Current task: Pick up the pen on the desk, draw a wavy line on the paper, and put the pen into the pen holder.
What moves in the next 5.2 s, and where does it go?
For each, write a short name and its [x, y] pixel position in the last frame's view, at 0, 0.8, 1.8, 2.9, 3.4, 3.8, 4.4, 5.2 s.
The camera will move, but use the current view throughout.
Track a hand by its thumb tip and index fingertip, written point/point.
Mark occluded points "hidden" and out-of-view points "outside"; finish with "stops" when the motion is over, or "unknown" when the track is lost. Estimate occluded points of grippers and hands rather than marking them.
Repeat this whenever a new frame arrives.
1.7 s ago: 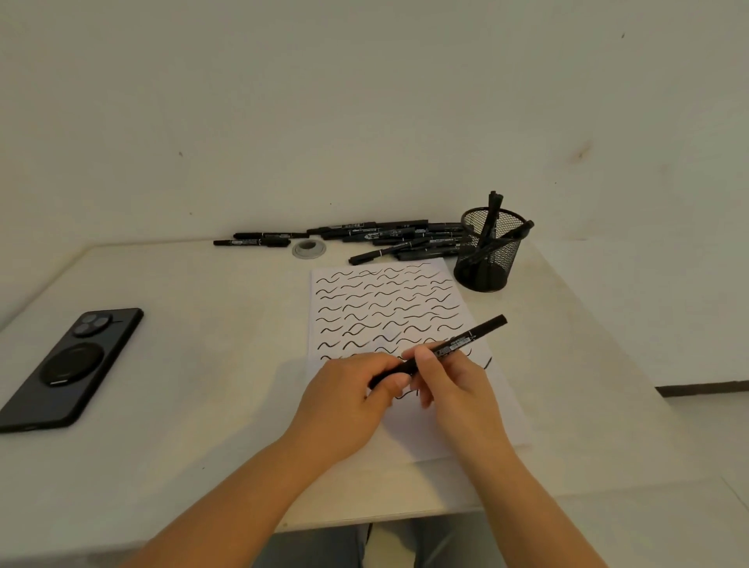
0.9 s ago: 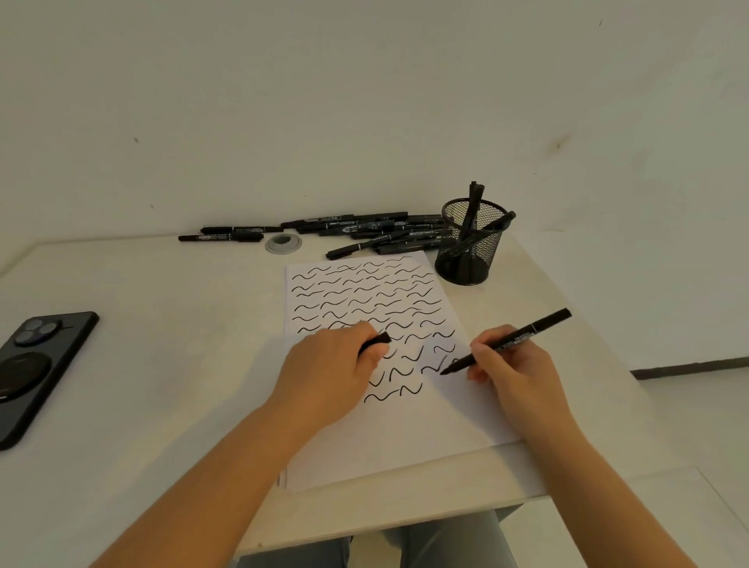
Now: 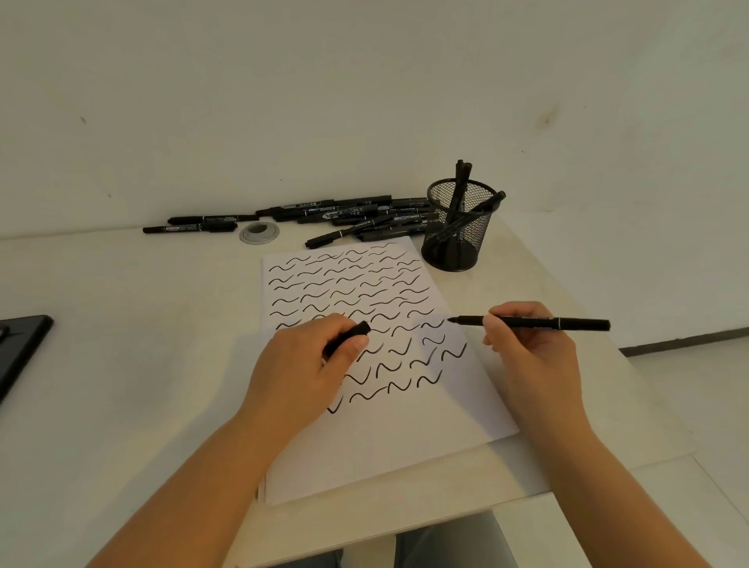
slim black twin-tip marker: [530, 322] [444, 289] [407, 315] [430, 229] [498, 157] [488, 174] [468, 175] hidden
thick black marker: hidden hidden hidden hidden hidden [325, 215] [340, 206] [465, 295]
left hand: [361, 333]/[361, 342] [361, 336]/[367, 333] [350, 326]/[363, 355] [380, 216]/[380, 220] [305, 214]/[305, 206] [316, 214]/[319, 202] [321, 208]/[317, 204] [437, 315]/[436, 304]
right hand: [486, 317]/[489, 316] [439, 280]/[436, 287] [390, 322]/[392, 320] [411, 238]/[409, 224] [488, 160]/[506, 134] [485, 172]/[498, 127] [464, 172]/[464, 163] [454, 270]/[457, 296]

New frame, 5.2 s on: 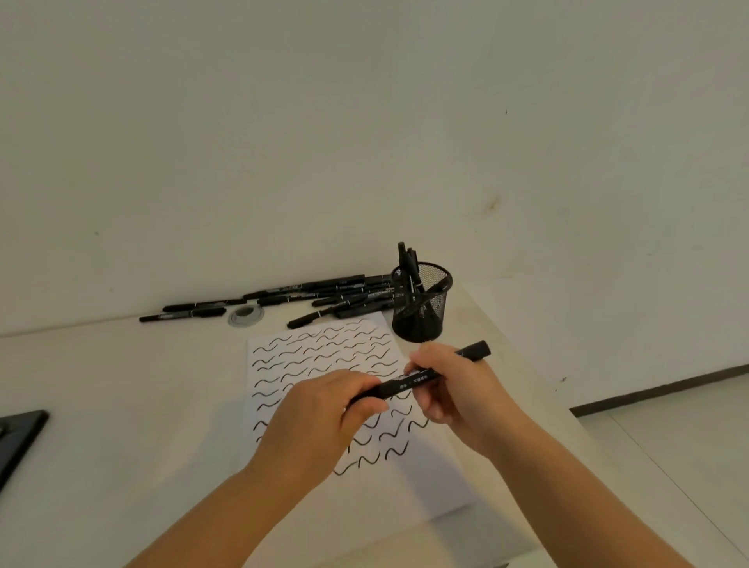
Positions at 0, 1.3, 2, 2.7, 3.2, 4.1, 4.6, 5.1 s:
thick black marker: [415, 377] [467, 407] [450, 359] [393, 371] [371, 388] [376, 388] [360, 389] [376, 352]
left hand: [391, 398]/[394, 385] [348, 417]/[361, 430] [342, 413]/[350, 423] [343, 418]/[349, 425] [339, 414]/[344, 434] [334, 413]/[350, 442] [328, 406]/[342, 405] [367, 344]/[369, 336]
right hand: [408, 354]/[408, 378] [448, 403]/[449, 420] [432, 351]/[428, 354] [378, 365]/[372, 375] [356, 383]/[360, 393] [355, 385]/[358, 397] [371, 373]/[379, 370] [371, 355]/[362, 344]

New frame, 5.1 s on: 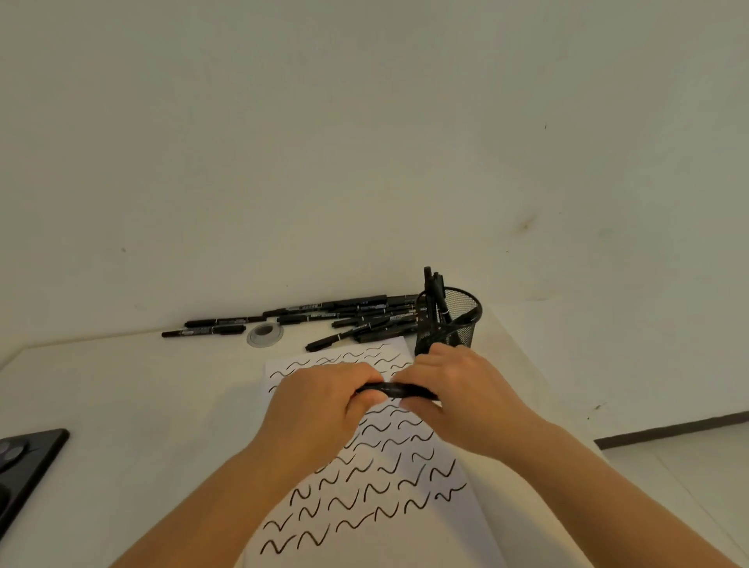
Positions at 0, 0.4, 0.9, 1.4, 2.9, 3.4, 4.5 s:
thick black marker: [398, 390] [437, 302] [477, 282] [460, 307] hidden hidden hidden
slim black twin-tip marker: [342, 336] [342, 336] [342, 336] [350, 323] [336, 490] [345, 501] [370, 429]
left hand: [388, 383]/[391, 372] [390, 326]/[385, 306] [331, 329]/[330, 318] [328, 327]/[324, 326] [246, 543]/[262, 507] [251, 540]/[270, 506] [298, 468]/[299, 463]
right hand: [392, 393]/[383, 380] [429, 309]/[423, 293] [473, 277]/[493, 231] [460, 282]/[453, 292] [287, 507]/[283, 521] [302, 522]/[301, 551] [351, 419]/[344, 435]

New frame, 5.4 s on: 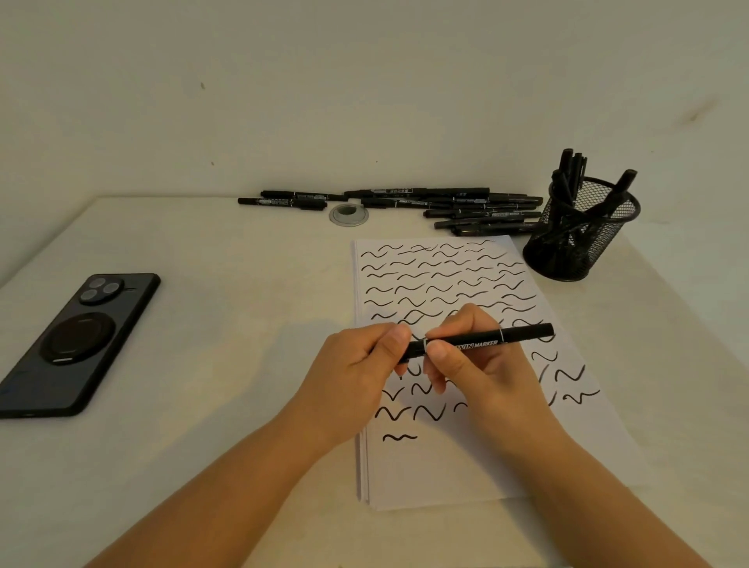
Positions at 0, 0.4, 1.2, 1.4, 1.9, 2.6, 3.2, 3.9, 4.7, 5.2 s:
slim black twin-tip marker: [470, 341] [448, 326] [540, 195] [653, 90] [647, 161] [623, 192] hidden hidden hidden hidden
thick black marker: [383, 192] [383, 192] [383, 192] [383, 192] [383, 192] [394, 197] [454, 176] [530, 373] [518, 379] [493, 394]
left hand: [402, 325]/[406, 377] [377, 300]/[381, 337] [464, 146]/[455, 165] [414, 170]/[412, 168] [370, 192]/[376, 183] [368, 196]/[368, 189] [438, 189]/[438, 179] [458, 399]/[453, 378] [371, 340]/[384, 365] [384, 351]/[403, 366]
right hand: [428, 346]/[428, 346] [449, 321]/[451, 322] [518, 190]/[525, 171] [633, 85]/[687, 36] [650, 150]/[686, 91] [639, 175]/[620, 156] [574, 190]/[558, 180] [478, 350]/[490, 387] [460, 376]/[455, 372] [448, 397]/[455, 421]

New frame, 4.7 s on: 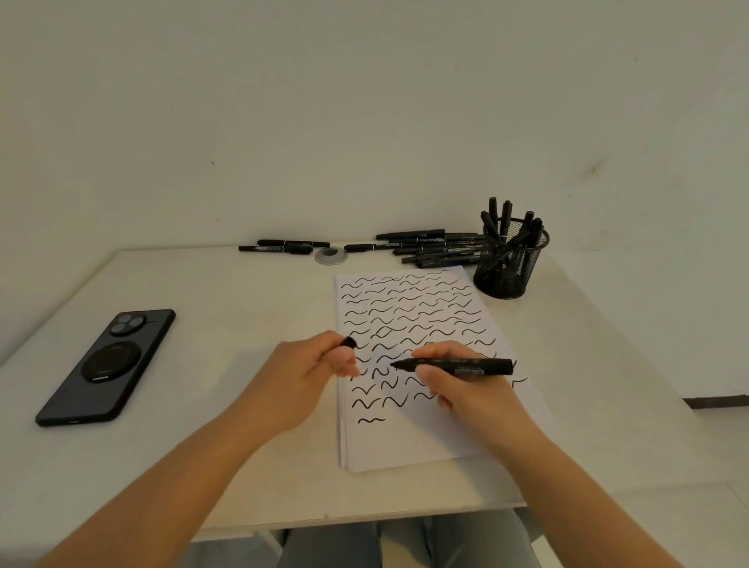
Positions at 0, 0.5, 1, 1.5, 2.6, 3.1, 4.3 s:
thick black marker: [454, 367] [426, 372] [455, 321] [406, 314] [375, 320] [374, 281] [579, 140]
left hand: [347, 346]/[357, 364] [360, 357]/[374, 369] [368, 361]/[372, 368] [370, 368]/[374, 364] [359, 362]/[367, 383] [343, 337]/[357, 325] [438, 260]/[435, 252]
right hand: [415, 369]/[409, 364] [408, 387]/[412, 403] [444, 326]/[443, 332] [412, 326]/[405, 338] [388, 346]/[376, 349] [409, 331]/[405, 326] [534, 208]/[551, 176]

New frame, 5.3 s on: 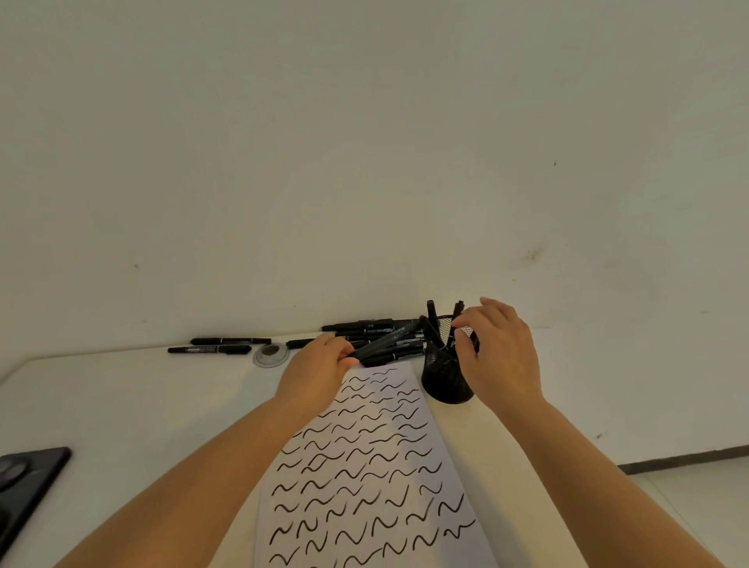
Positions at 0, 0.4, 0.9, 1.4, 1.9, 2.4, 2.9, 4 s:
thick black marker: [382, 343] [381, 401] [400, 508] [471, 525] [413, 525] [442, 523] [410, 468] [381, 534]
left hand: [355, 350]/[353, 345] [344, 412]/[351, 401] [340, 552]/[334, 534] outside [311, 529]/[320, 525] [311, 528]/[321, 527] [316, 533]/[318, 522] [327, 561]/[334, 546]
right hand: [461, 332]/[455, 328] [376, 398]/[376, 399] [369, 494]/[363, 530] [428, 509]/[433, 561] [374, 534]/[375, 561] [398, 530]/[402, 560] [388, 458]/[370, 482] [357, 519]/[348, 559]

